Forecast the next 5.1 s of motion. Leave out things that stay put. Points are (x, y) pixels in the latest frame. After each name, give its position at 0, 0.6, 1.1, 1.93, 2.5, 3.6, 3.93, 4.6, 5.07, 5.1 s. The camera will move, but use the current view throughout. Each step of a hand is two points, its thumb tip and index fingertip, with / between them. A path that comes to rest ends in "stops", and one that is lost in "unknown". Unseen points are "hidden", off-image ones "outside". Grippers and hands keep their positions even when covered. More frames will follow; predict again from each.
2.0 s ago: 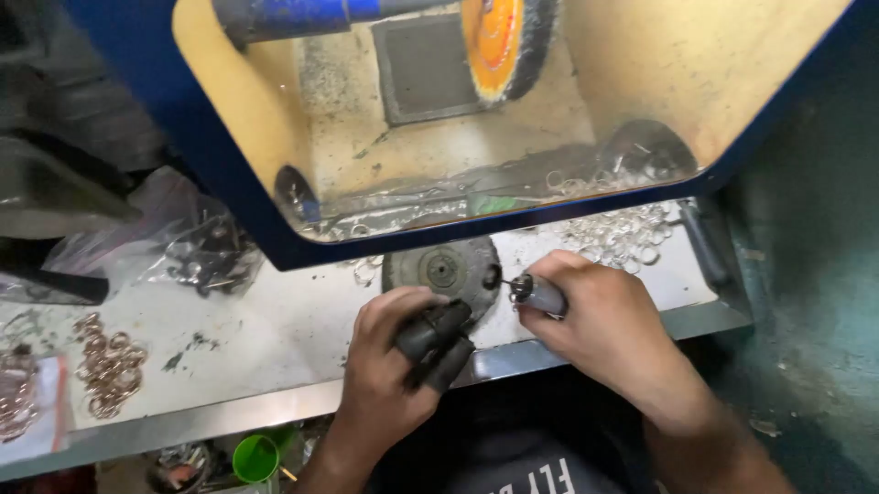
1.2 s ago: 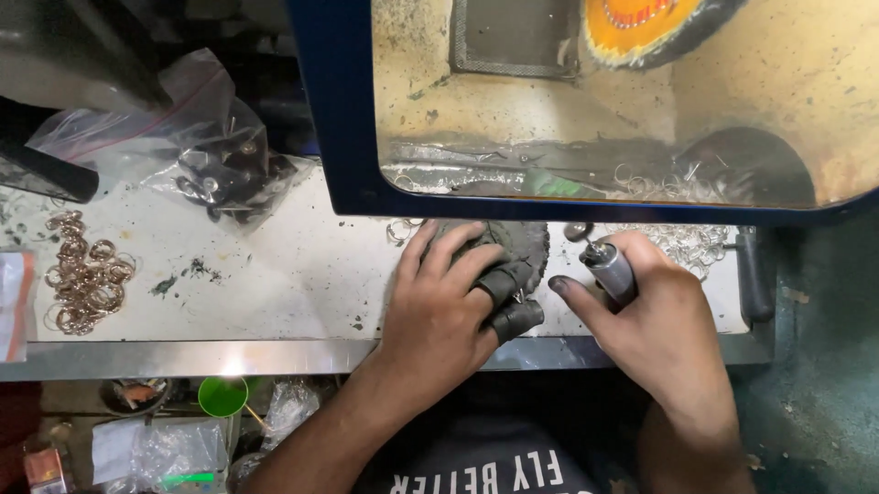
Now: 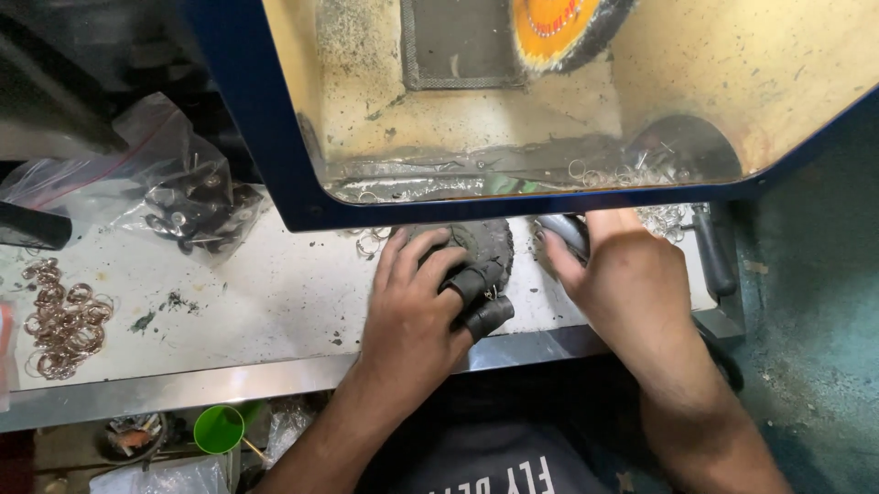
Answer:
grey rotary polishing handpiece: (566, 232) (552, 235) (541, 256) (543, 296) stops
left hand: (508, 314)/(474, 288) (509, 314)/(471, 289) (503, 307)/(466, 289) (501, 309)/(487, 280) (502, 309)/(488, 281) (490, 306)/(476, 291) (495, 307)/(485, 283) stops
right hand: (548, 236)/(592, 244) (549, 251)/(566, 222) (508, 291)/(553, 232) (520, 307)/(533, 275) (523, 301)/(535, 277) (515, 304)/(535, 278) (518, 301)/(534, 274) (512, 308)/(533, 279) stops

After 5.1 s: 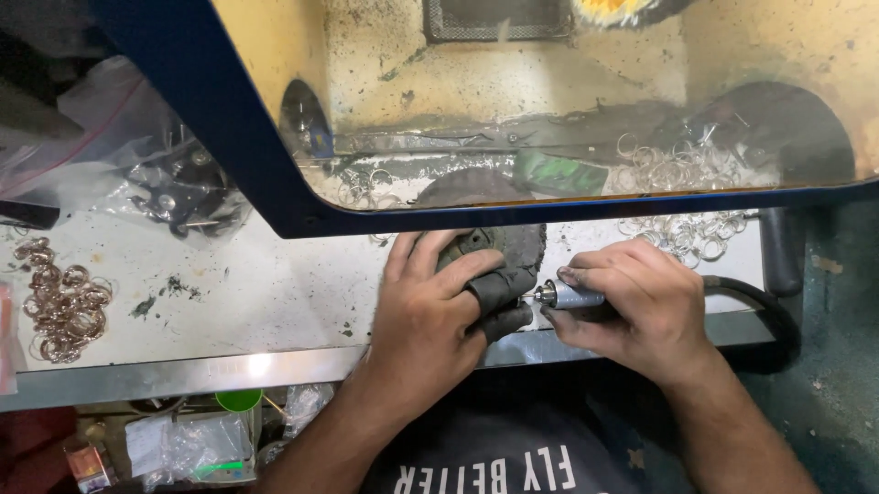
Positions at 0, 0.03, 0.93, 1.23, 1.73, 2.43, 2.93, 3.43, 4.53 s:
left hand: (526, 312)/(505, 289) (526, 311)/(500, 292) (528, 308)/(516, 281) (524, 311)/(503, 288) (519, 306)/(520, 279) (525, 312)/(520, 278) (527, 312)/(517, 282) (526, 315)/(515, 280) (519, 307)/(487, 297)

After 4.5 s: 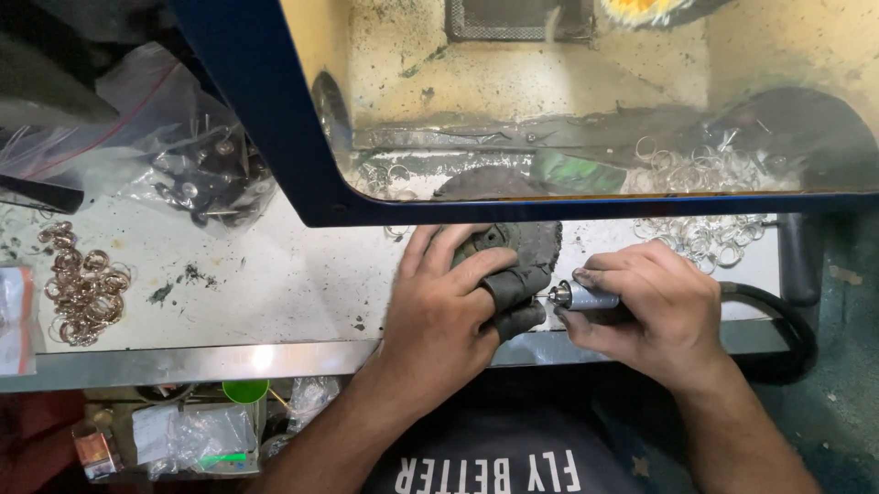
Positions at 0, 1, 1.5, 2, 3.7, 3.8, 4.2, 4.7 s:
grey rotary polishing handpiece: (591, 296) (589, 295) (652, 285) (650, 284) (635, 384) (626, 382) (692, 347) (785, 271)
small silver ring: (534, 299) (534, 299) (532, 296) hidden hidden hidden hidden (741, 259)
left hand: (537, 306)/(504, 294) (546, 314)/(531, 282) (535, 320)/(500, 304) (492, 314)/(521, 296) unknown
right hand: (560, 308)/(582, 277) (556, 309)/(581, 276) (618, 285)/(659, 268) (613, 283)/(657, 266) (587, 414)/(600, 365) (580, 415)/(589, 371) (634, 352)/(651, 305) (757, 267)/(790, 235)

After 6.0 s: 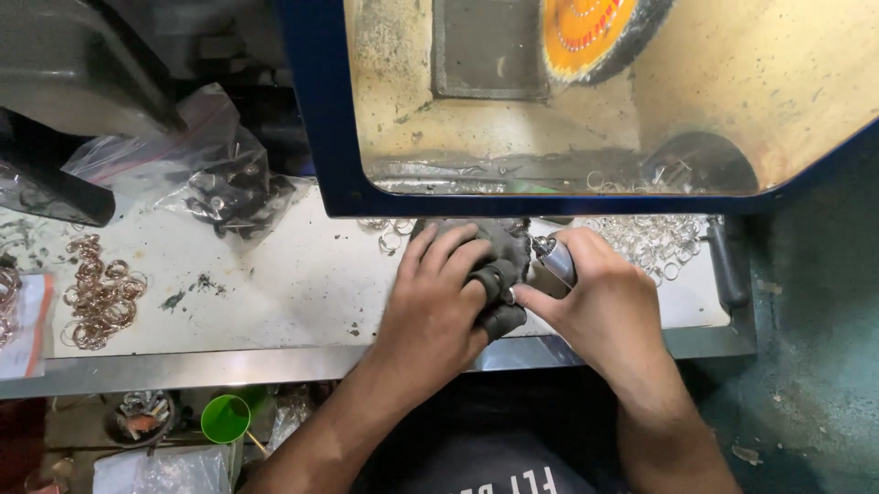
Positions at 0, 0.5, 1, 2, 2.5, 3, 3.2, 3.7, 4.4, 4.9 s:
grey rotary polishing handpiece: (559, 262) (605, 268) (599, 251) (578, 259) (570, 271) (565, 301) stops
left hand: (517, 318)/(487, 286) (521, 316)/(487, 292) (523, 317)/(478, 297) (522, 314)/(493, 289) (520, 316)/(501, 281) (510, 312)/(477, 300) (507, 306)/(473, 304) (512, 310)/(473, 302) (518, 305)/(472, 301) (514, 306)/(477, 297)
right hand: (519, 293)/(556, 251) (579, 277)/(620, 246) (578, 256)/(611, 241) (551, 273)/(586, 238) (551, 288)/(574, 254) (537, 312)/(559, 284) (532, 314)/(551, 280) (531, 316)/(549, 282) (534, 314)/(555, 281) (534, 312)/(557, 281)

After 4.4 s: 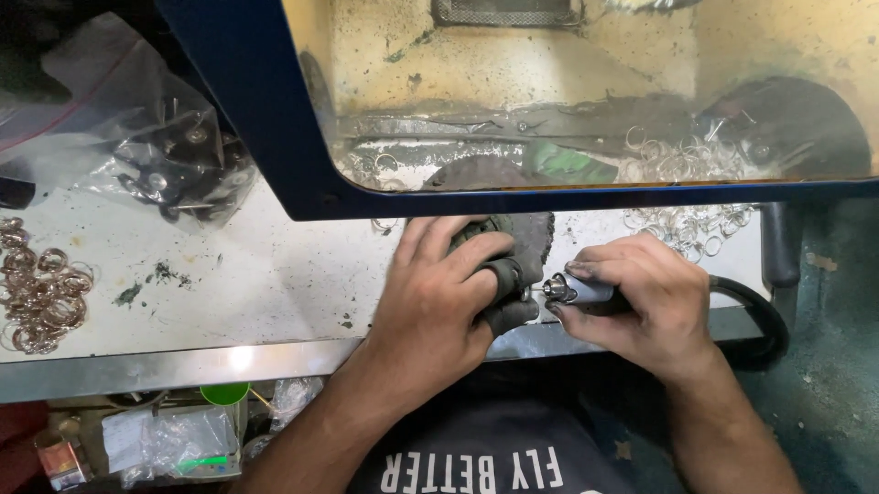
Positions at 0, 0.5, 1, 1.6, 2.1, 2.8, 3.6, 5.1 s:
grey rotary polishing handpiece: (586, 290) (587, 287) (585, 286) (584, 288) (587, 292) (589, 289) (586, 286) (612, 263)
left hand: (538, 304)/(482, 298) (533, 304)/(489, 292) (535, 308)/(493, 290) (536, 308)/(490, 292) (541, 306)/(484, 296) (539, 308)/(502, 286) (537, 306)/(495, 289) (516, 315)/(488, 290)
right hand: (552, 303)/(580, 268) (552, 300)/(582, 267) (551, 300)/(579, 269) (547, 301)/(575, 270) (552, 307)/(578, 271) (555, 300)/(580, 270) (551, 295)/(576, 267) (549, 284)/(612, 238)

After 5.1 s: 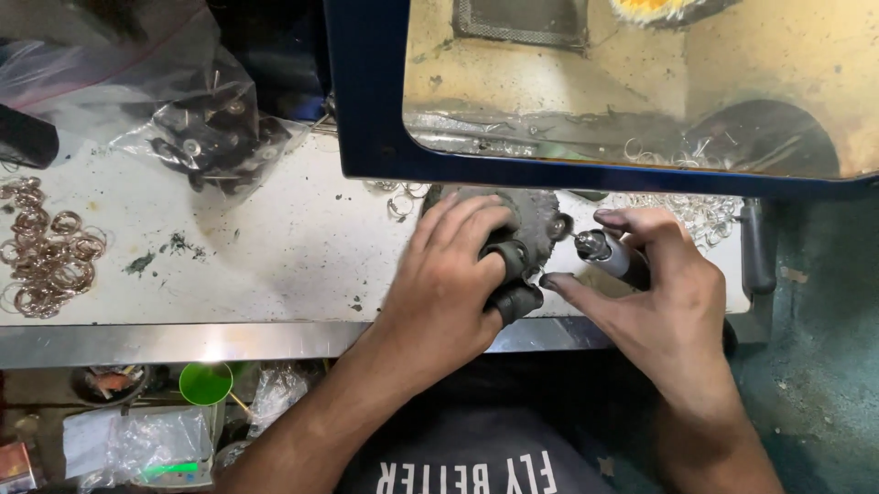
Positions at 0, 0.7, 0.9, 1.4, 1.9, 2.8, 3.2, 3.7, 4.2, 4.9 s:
grey rotary polishing handpiece: (614, 257) (578, 271) (587, 275) (593, 257) (594, 226) (600, 222) (567, 211) (568, 225) (576, 244) (590, 264)
small silver ring: (534, 277) (525, 269) (524, 269) (538, 237) (536, 251) (540, 219) (526, 228) (529, 244) (526, 265) (524, 276)
left hand: (523, 303)/(498, 277) (510, 298)/(487, 268) (516, 298)/(484, 274) (510, 294)/(480, 269) (518, 297)/(485, 268) (519, 293)/(521, 216) (490, 288)/(490, 225) (487, 297)/(474, 270) (495, 297)/(479, 274) (537, 296)/(497, 277)
right hand: (553, 277)/(615, 232) (561, 290)/(551, 233) (558, 292)/(558, 239) (559, 276)/(573, 211) (557, 241)/(582, 200) (561, 237)/(597, 204) (543, 232)/(571, 222) (543, 254)/(558, 196) (540, 271)/(544, 197) (548, 278)/(608, 235)

